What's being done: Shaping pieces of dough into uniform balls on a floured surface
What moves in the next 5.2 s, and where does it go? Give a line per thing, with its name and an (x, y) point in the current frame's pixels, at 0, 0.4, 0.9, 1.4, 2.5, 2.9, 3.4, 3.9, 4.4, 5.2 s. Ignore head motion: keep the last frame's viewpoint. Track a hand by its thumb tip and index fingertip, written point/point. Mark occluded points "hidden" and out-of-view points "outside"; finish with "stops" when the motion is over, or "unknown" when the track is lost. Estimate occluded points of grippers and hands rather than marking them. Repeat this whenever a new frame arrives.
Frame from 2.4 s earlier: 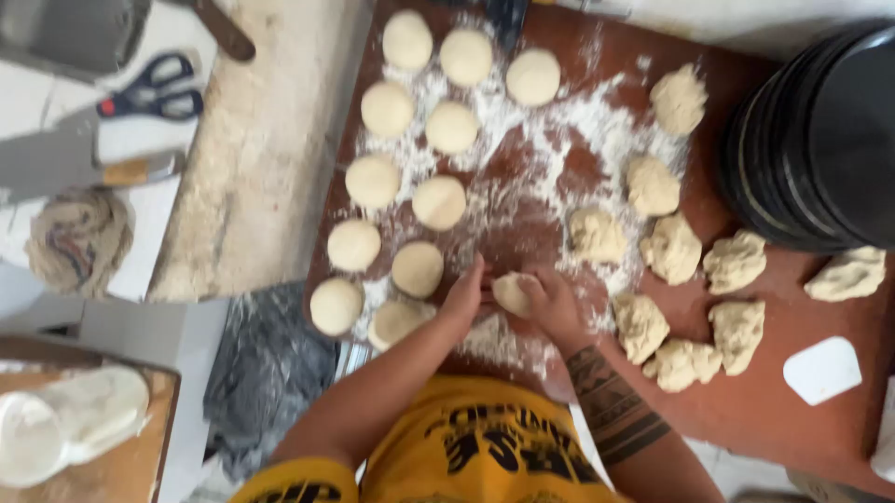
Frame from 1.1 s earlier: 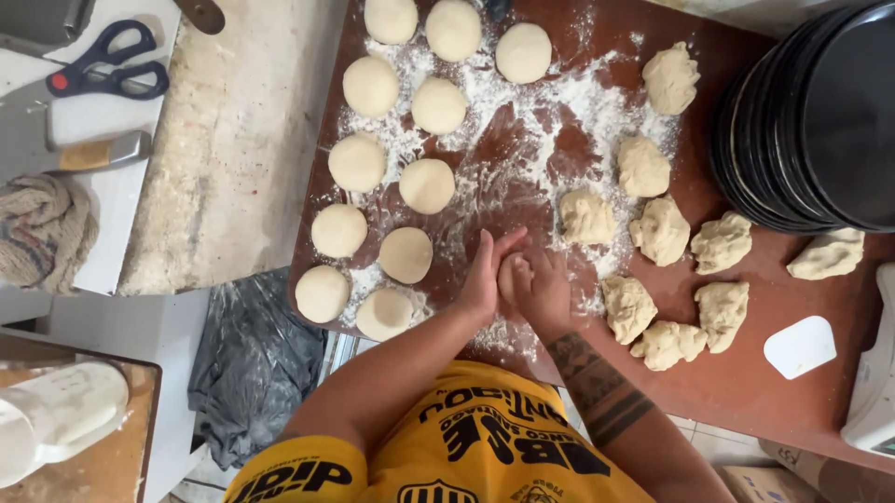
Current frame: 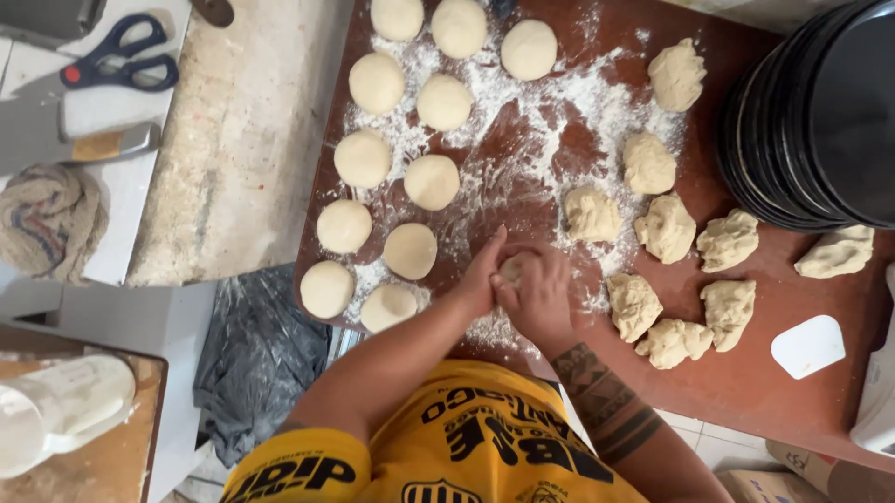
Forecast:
pale dough piece: (516, 272) (508, 282) (517, 268) (523, 282) (524, 291) (531, 295) (512, 286) (491, 275) (514, 126) (506, 130)
pale dough piece: (677, 75) (677, 75) (677, 75) (677, 75) (677, 75) (677, 75) (677, 75) (677, 75) (677, 75) (563, 209)
left hand: (501, 234)/(529, 248) (505, 235)/(520, 244) (512, 226)/(524, 236) (513, 230)/(548, 236) (494, 228)/(514, 229) (509, 237)/(527, 235) (538, 252)/(536, 225) (520, 275)/(502, 255) (530, 120)/(504, 83) (445, 284)/(448, 279)
right hand: (492, 275)/(516, 269) (513, 261)/(525, 273) (502, 265)/(523, 250) (528, 257)/(536, 267) (526, 280)/(536, 280) (521, 277)/(534, 280) (553, 302)/(556, 294) (583, 341)/(579, 333) (608, 273)/(603, 267) (572, 200)/(552, 205)

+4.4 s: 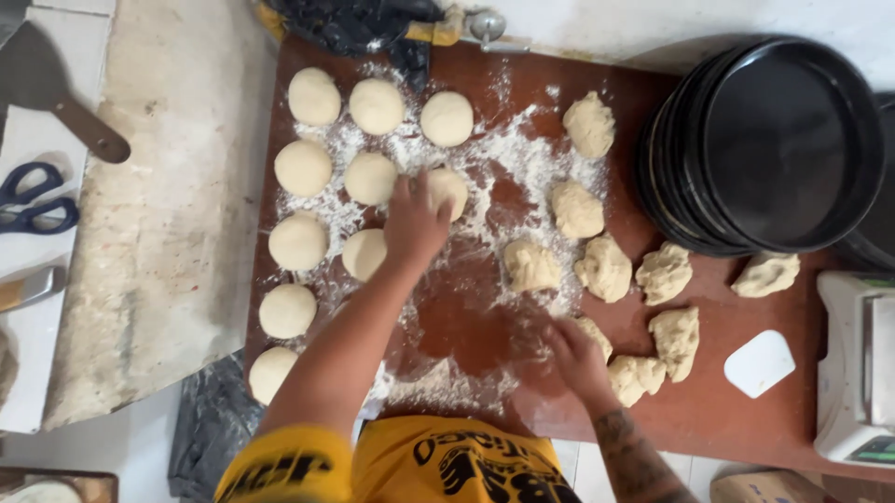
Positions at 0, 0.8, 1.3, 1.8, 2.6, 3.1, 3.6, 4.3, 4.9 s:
pale dough piece: (589, 126) (495, 276) (456, 351) (462, 374) (473, 376) (482, 377) (478, 369) (479, 375) (476, 381)
left hand: (449, 198)/(420, 165) (384, 371)/(391, 361) (460, 329)/(452, 320) (494, 355)/(480, 343) (483, 341)/(474, 343) (480, 341)/(479, 343) (466, 325)/(460, 317) (482, 349)/(478, 346) (487, 349)/(489, 356)
right hand: (549, 332)/(545, 324) (501, 268)/(482, 276) (475, 334)/(487, 320) (489, 348)/(479, 341) (480, 343)/(475, 345) (477, 339)/(490, 340) (474, 355)/(489, 354) (473, 342)/(484, 353) (471, 340)/(472, 344)

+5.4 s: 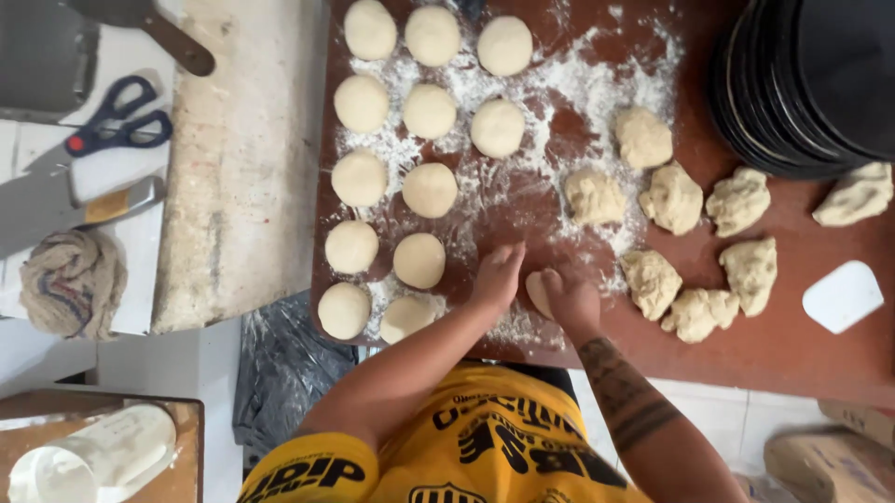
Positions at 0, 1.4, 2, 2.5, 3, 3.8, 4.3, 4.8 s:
pale dough piece: (544, 292) (533, 302) (529, 285) (537, 287) (522, 268) (507, 227) (498, 205) (498, 205)
left hand: (524, 241)/(520, 244) (514, 244)/(543, 245) (510, 236)/(542, 241) (507, 237)/(554, 246) (511, 232)/(524, 242) (546, 219)/(540, 190) (473, 326)/(472, 313) (511, 338)/(500, 319)
right hand: (542, 273)/(548, 271) (527, 286)/(537, 295) (527, 281)/(542, 287) (528, 276)/(551, 276) (541, 255)/(537, 255) (594, 337)/(601, 330) (568, 224)/(586, 203) (617, 157)/(594, 167)

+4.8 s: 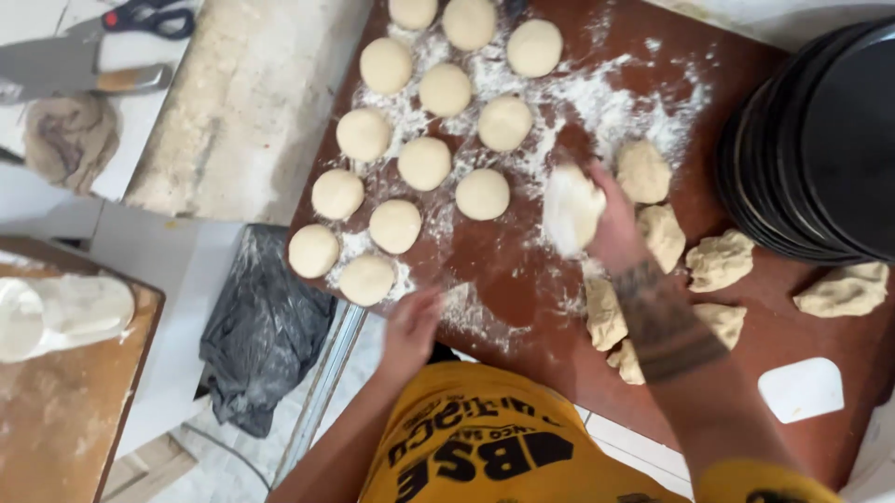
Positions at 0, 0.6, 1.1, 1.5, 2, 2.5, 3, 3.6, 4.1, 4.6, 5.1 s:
pale dough piece: (573, 208) (529, 277) (505, 250) (523, 285) (519, 262) (502, 260) (508, 289) (487, 292) (489, 285) stops
left hand: (440, 309)/(437, 290) (528, 234)/(546, 256) (487, 225)/(495, 244) (487, 246)/(485, 258) (504, 227)/(506, 244) (494, 233)/(488, 243) (502, 243)/(511, 262) (460, 247)/(485, 259) (458, 224)/(492, 224) (474, 243)/(490, 249) (482, 241)/(504, 243)
right hand: (594, 169)/(571, 175) (552, 243)/(534, 237) (541, 240)/(532, 225) (518, 275)/(524, 273) (525, 252)/(521, 239) (525, 234)/(527, 228) (504, 264)/(505, 245) (499, 275)/(500, 261) (479, 279)/(493, 273) (486, 276)/(497, 269) (490, 272)/(500, 264)

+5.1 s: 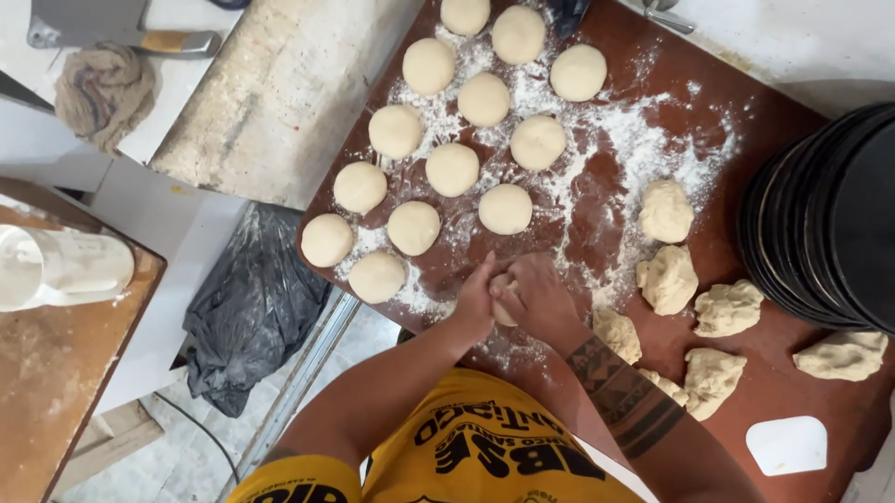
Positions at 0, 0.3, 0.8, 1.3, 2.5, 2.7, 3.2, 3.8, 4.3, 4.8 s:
pale dough piece: (506, 299) (516, 319) (518, 314) (507, 298) (510, 312) (514, 296) (488, 297) (504, 308) (580, 205) (641, 103)
left hand: (502, 255)/(522, 260) (490, 257)/(513, 261) (492, 257)/(511, 264) (491, 249)/(519, 268) (487, 251)/(514, 260) (485, 249)/(533, 254) (491, 272)/(493, 269) (523, 313)/(514, 296) (481, 239)/(484, 225) (389, 302)/(390, 300)
right hand: (502, 286)/(513, 279) (504, 303)/(519, 302) (504, 286)/(525, 295) (491, 292)/(514, 281) (510, 291)/(521, 302) (500, 291)/(521, 289) (526, 294)/(517, 276) (560, 328)/(549, 322) (585, 192)/(611, 178) (667, 98)/(679, 92)

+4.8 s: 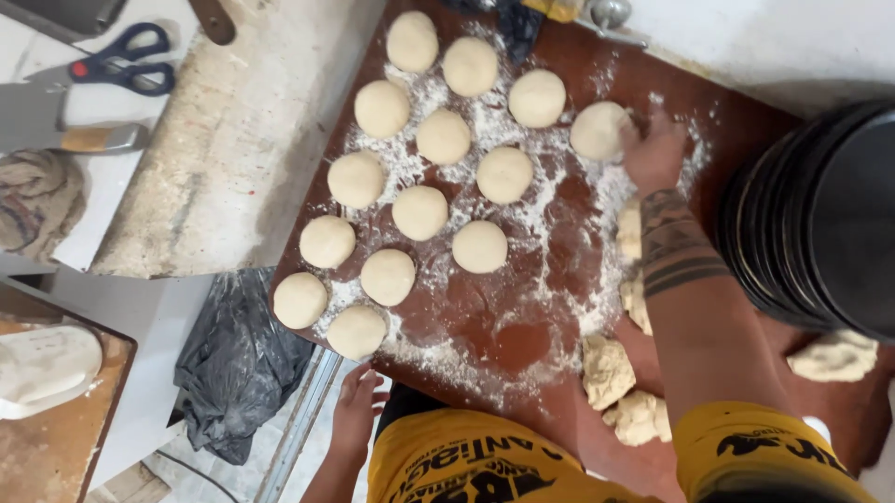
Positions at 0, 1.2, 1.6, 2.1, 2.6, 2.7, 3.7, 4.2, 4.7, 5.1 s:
pale dough piece: (631, 228) (512, 329) (519, 350) (521, 329) (518, 325) (513, 327) (519, 313) (501, 343) (490, 346) (498, 352)
left hand: (369, 376)/(372, 369) (513, 329)/(495, 318) (524, 352)/(498, 321) (514, 330)/(504, 330) (509, 308)/(518, 321) (495, 310)/(501, 324) (502, 308)/(510, 316) (478, 312)/(497, 322) (473, 306)/(492, 308) (479, 313)/(483, 305)
right hand: (627, 125)/(639, 116) (549, 321)/(517, 313) (540, 337)/(532, 345) (528, 341)/(535, 336) (522, 333)/(515, 313) (511, 338)/(523, 337) (543, 317)/(534, 292) (498, 342)/(497, 330) (481, 358)/(495, 341) (492, 343)/(503, 337)

